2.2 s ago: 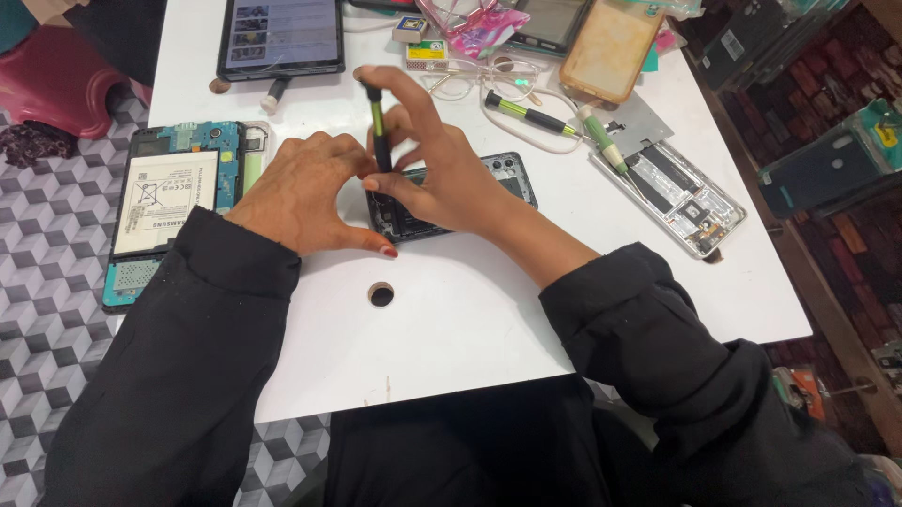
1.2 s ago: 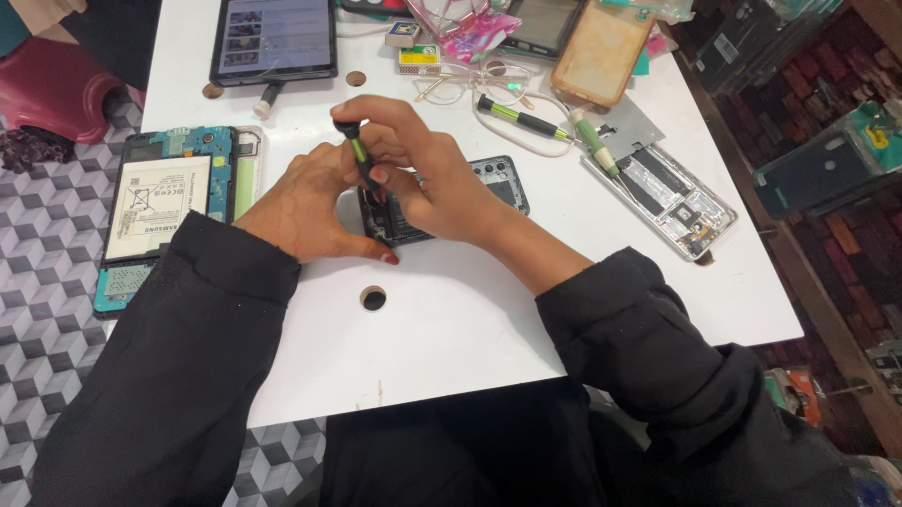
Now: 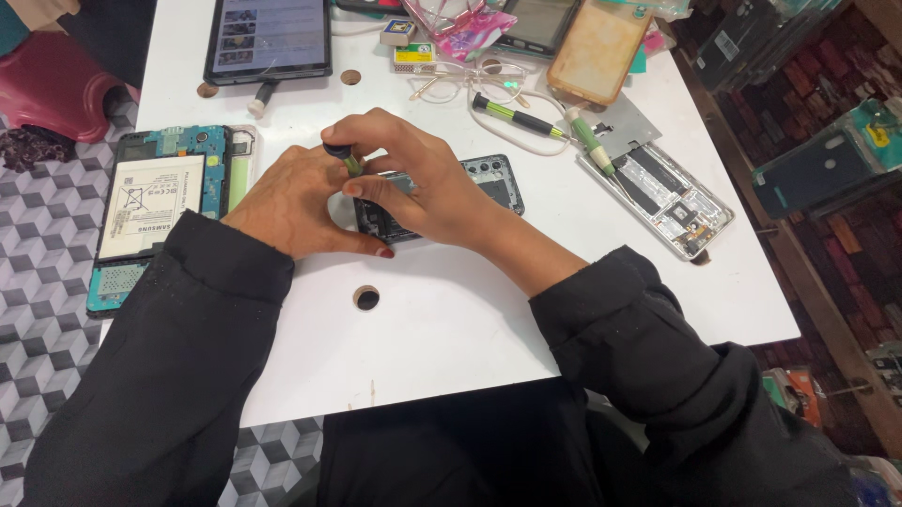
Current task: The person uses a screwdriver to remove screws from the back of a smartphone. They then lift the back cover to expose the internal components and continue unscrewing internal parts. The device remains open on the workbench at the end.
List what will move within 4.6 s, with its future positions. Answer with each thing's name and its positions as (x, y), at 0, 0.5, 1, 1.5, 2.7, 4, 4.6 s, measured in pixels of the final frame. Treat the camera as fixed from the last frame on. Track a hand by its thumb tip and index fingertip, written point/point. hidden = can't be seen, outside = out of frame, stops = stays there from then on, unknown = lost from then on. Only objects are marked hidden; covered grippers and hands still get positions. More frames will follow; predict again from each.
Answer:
green and black screwdriver: (355, 173) (365, 169) (360, 167) (358, 155) (402, 121) (395, 126) (381, 130)
left hand: (381, 258)/(370, 209) (383, 257)/(373, 190) (387, 256)/(378, 204) (387, 254)/(383, 189) (361, 210)/(364, 205) (293, 156)/(287, 157) (296, 167)/(277, 162)
right hand: (348, 190)/(336, 135) (375, 162)/(348, 122) (365, 176)/(346, 126) (351, 181)/(341, 121) (404, 134)/(390, 94) (387, 141)/(403, 77) (372, 151)/(392, 85)

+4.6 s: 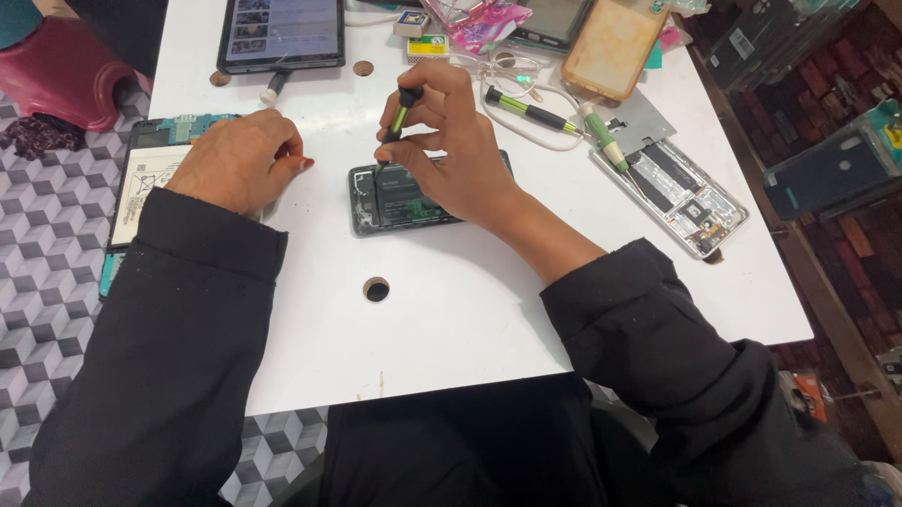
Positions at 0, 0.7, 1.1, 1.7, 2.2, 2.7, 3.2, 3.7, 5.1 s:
green and black screwdriver: (395, 127) (391, 131) (486, 57) (495, 59) (504, 91) (499, 92) (472, 113) (477, 107) (464, 119)
black smartphone with its back off: (430, 193) (430, 193) (444, 196) (429, 195) (441, 178) (445, 178) (441, 179) (439, 179) (421, 183)
left hand: (307, 162)/(288, 157) (335, 155)/(313, 145) (410, 244)/(416, 182) (474, 226)/(468, 167) (463, 227)/(439, 158) (462, 227)/(441, 159) (461, 229)/(444, 156) (459, 230)/(443, 167) (470, 226)/(452, 169)
right hand: (384, 147)/(407, 81) (376, 147)/(405, 90) (467, 72)/outside (478, 96)/outside (480, 130)/(545, 24) (478, 137)/(537, 24) (458, 149)/(482, 60) (479, 132)/(496, 68) (458, 125)/(470, 72)

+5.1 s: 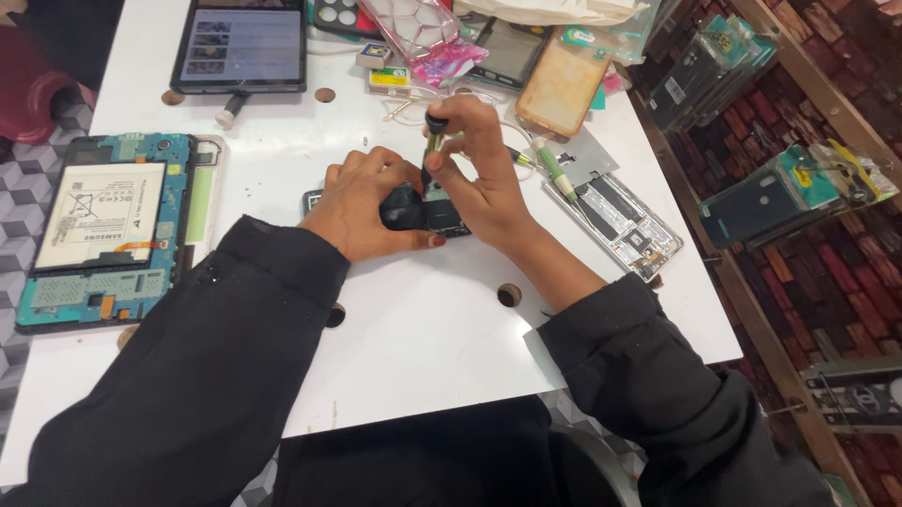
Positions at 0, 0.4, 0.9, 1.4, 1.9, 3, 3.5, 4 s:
right hand: (425, 157)/(438, 110) (437, 158)/(432, 118) (433, 164)/(436, 112) (421, 163)/(437, 111) (420, 165)/(436, 112) (443, 156)/(453, 98) (422, 160)/(441, 106) (414, 172)/(425, 117)

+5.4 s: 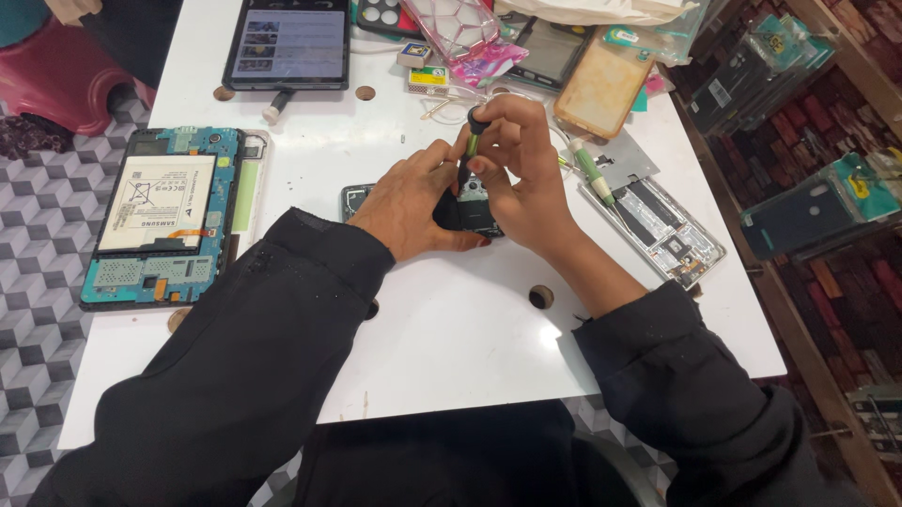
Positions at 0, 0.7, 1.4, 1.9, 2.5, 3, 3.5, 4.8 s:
left hand: (482, 248)/(464, 133) (482, 248)/(456, 192) (481, 247)/(464, 184) (482, 250)/(451, 195) (482, 249)/(453, 198) (482, 250)/(452, 197) (481, 251)/(456, 188) (483, 250)/(456, 198)
right hand: (469, 162)/(483, 123) (477, 165)/(487, 114) (461, 166)/(488, 102) (483, 163)/(486, 97) (480, 159)/(488, 103) (481, 157)/(485, 99) (480, 153)/(488, 91) (474, 170)/(503, 123)

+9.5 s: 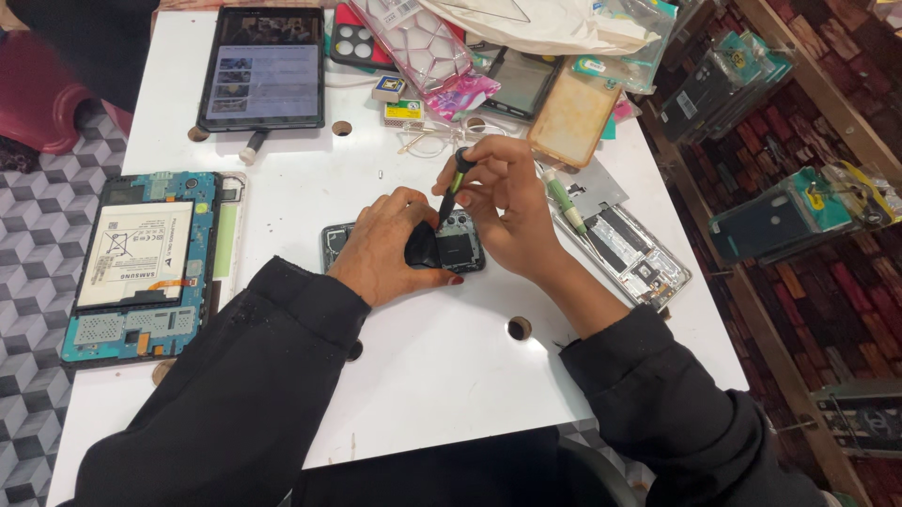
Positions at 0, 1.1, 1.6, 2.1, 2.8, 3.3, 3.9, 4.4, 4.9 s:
left hand: (456, 286)/(436, 229) (453, 285)/(431, 232) (456, 284)/(433, 225) (456, 283)/(434, 227) (456, 283)/(437, 215) stops
right hand: (462, 196)/(470, 158) (453, 202)/(456, 153) (446, 210)/(447, 144) (443, 211)/(457, 138) (440, 218)/(457, 125) (446, 215)/(460, 132) stops

